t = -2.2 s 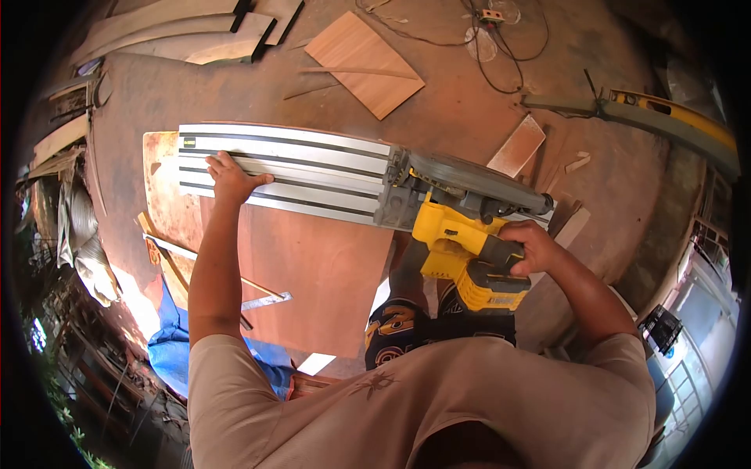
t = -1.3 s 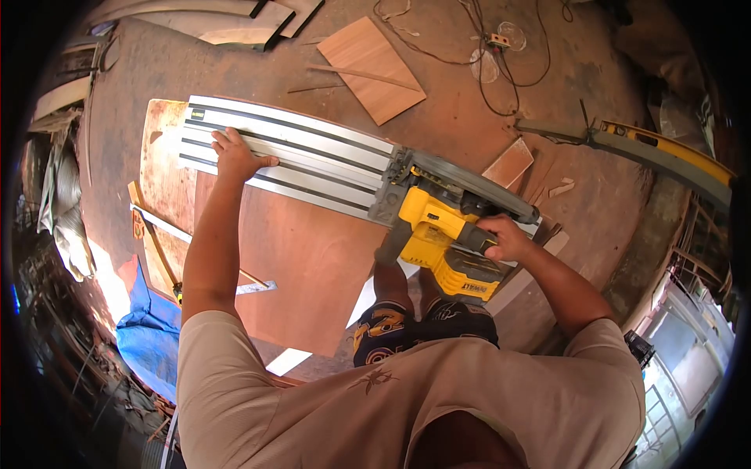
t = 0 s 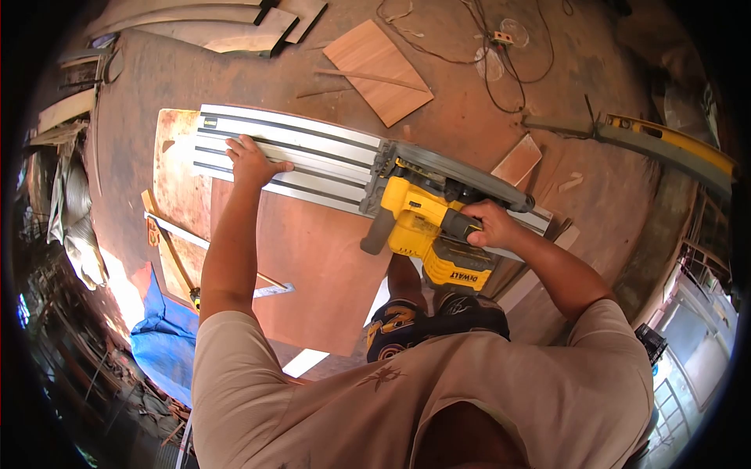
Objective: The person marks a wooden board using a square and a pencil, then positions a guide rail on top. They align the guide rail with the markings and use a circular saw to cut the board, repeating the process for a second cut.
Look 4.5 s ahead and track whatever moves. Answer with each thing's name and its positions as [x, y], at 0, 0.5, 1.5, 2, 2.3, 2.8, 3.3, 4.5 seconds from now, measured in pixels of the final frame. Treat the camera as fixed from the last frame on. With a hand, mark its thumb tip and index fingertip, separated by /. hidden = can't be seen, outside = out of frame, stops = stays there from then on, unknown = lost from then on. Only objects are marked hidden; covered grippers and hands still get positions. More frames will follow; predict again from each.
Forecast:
yellow DeWalt circular saw: [441, 213] [440, 215] [439, 211] [449, 214] [449, 216] [450, 218] [450, 223] [453, 244]
right hand: [465, 240]/[464, 226] [453, 240]/[451, 221] [455, 235]/[452, 217] [458, 240]/[456, 223] [462, 241]/[459, 224] [469, 244]/[463, 223] [475, 248]/[462, 221] [495, 263]/[478, 238]

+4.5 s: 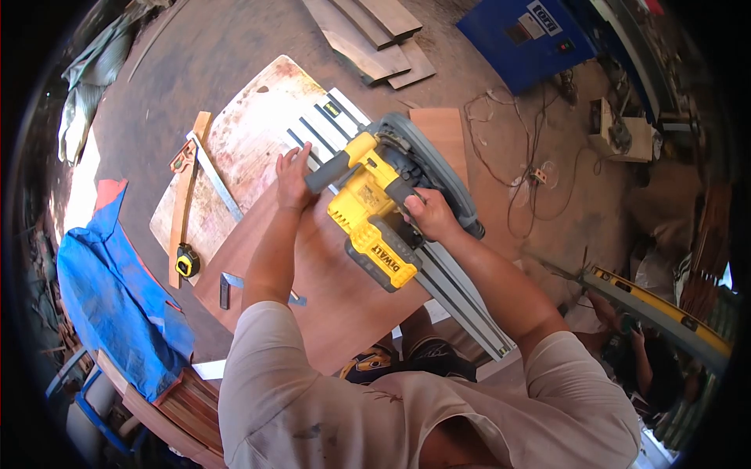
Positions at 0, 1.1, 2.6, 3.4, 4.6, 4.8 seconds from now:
yellow DeWalt circular saw: [387, 193] [385, 187] [341, 140] [324, 136] stops
left hand: [315, 172]/[310, 145] [300, 194]/[282, 176] [370, 224]/[360, 208] [365, 236]/[352, 219] [346, 254]/[310, 222] [344, 253]/[302, 224]
right hand: [405, 201]/[404, 211] [408, 202]/[406, 212] [360, 155]/[357, 144] [346, 149]/[348, 128] [336, 156]/[336, 146] [328, 157]/[330, 150]

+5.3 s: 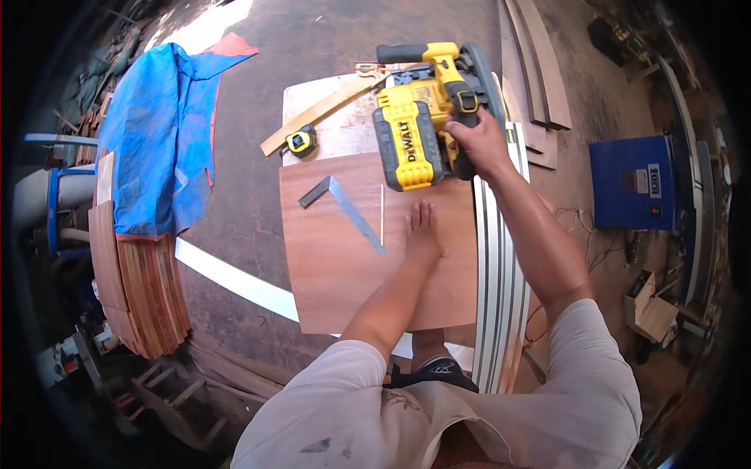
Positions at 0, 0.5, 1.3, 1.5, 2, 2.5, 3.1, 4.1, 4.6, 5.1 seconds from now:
yellow DeWalt circular saw: [432, 115] [352, 126] [342, 112] stops
aluminium guide rail: [498, 252] [498, 252] [487, 256] [485, 261] [557, 353] [556, 392] [556, 382] [548, 369] stops
wooden pencil: [383, 216] [383, 216] [383, 216] [383, 216] [383, 216] [383, 216] [383, 216] [383, 216] [383, 216] [354, 173]
left hand: [445, 253]/[431, 205] [442, 246]/[430, 206] [440, 246]/[427, 196] [437, 244]/[427, 194] [435, 242]/[425, 192] [429, 238]/[419, 189] [525, 295]/[532, 270] [539, 299]/[533, 286] [350, 239]/[339, 228] [303, 285]/[283, 268]
right hand: [446, 124]/[449, 114] [350, 129]/[354, 122] [522, 303]/[518, 304] [523, 309]/[515, 318] [583, 369]/[577, 380] [572, 365]/[576, 370] [571, 360]/[573, 362] [522, 334]/[528, 328] [493, 272]/[496, 266] [348, 199]/[349, 185]

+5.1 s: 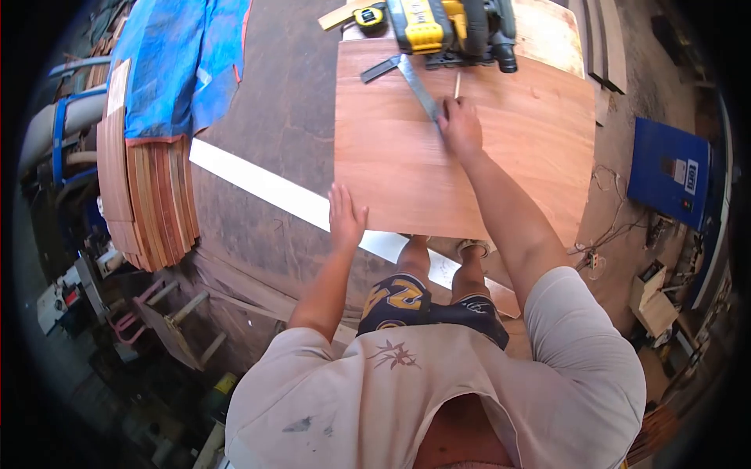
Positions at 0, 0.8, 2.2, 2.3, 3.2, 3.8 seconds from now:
steel try square with black handle: [412, 80] [411, 81] [567, 207] stops
wooden pencil: [456, 89] [425, 104] [559, 251] stops
left hand: [365, 208]/[342, 186] [359, 213]/[338, 194] [576, 200]/[579, 174] [566, 188]/[572, 149] [558, 201]/[569, 148] [558, 201]/[570, 148]
right hand: [442, 117]/[446, 102] [440, 121]/[445, 115] [566, 239]/[562, 245] stops

